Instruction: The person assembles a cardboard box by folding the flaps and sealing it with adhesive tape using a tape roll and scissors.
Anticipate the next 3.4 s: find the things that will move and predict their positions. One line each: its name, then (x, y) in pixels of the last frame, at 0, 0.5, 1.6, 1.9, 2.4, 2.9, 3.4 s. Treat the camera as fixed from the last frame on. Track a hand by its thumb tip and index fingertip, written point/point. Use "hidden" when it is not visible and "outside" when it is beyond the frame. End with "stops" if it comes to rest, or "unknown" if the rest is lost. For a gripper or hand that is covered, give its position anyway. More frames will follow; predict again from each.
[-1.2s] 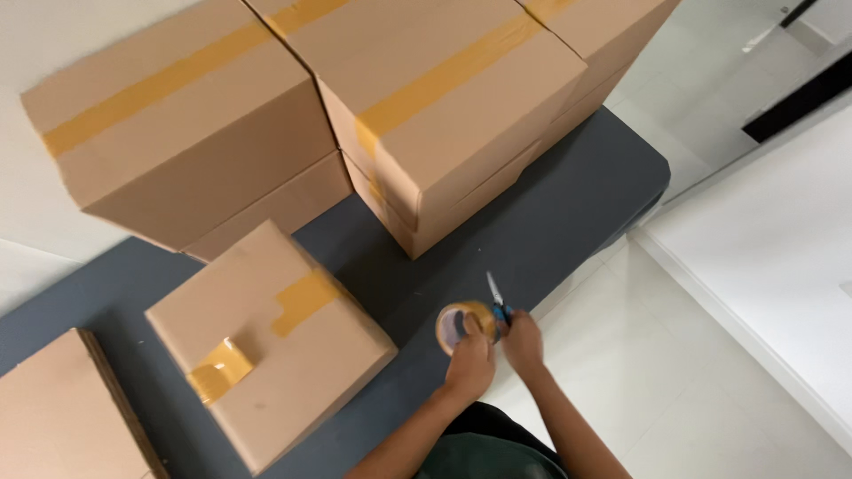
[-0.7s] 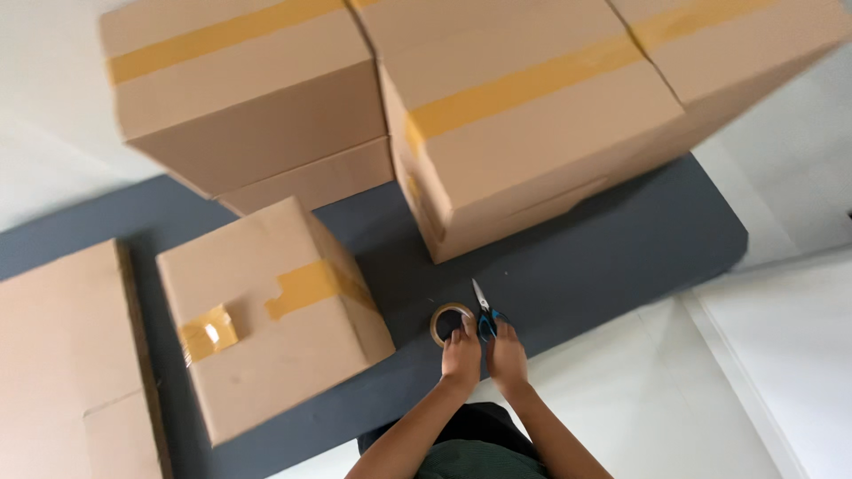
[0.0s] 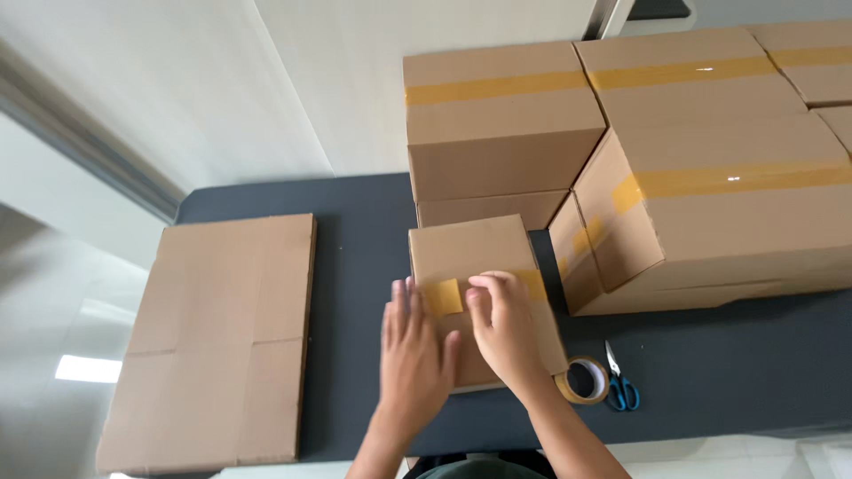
taped cardboard box: (483, 301) (464, 291) (522, 303) (494, 306) (463, 287) (510, 40) (502, 36)
left hand: (454, 332)/(421, 289) (490, 332)/(468, 275) (440, 342)/(457, 343) (409, 353)/(415, 350) (367, 352)/(352, 335) (424, 127)/(377, 64) (423, 101)/(380, 52)
right hand: (473, 292)/(473, 282) (538, 304)/(529, 293) (590, 311)/(589, 271) (608, 313)/(595, 285) (607, 296)/(583, 276) (685, 57)/(684, 43) (592, 74)/(617, 22)

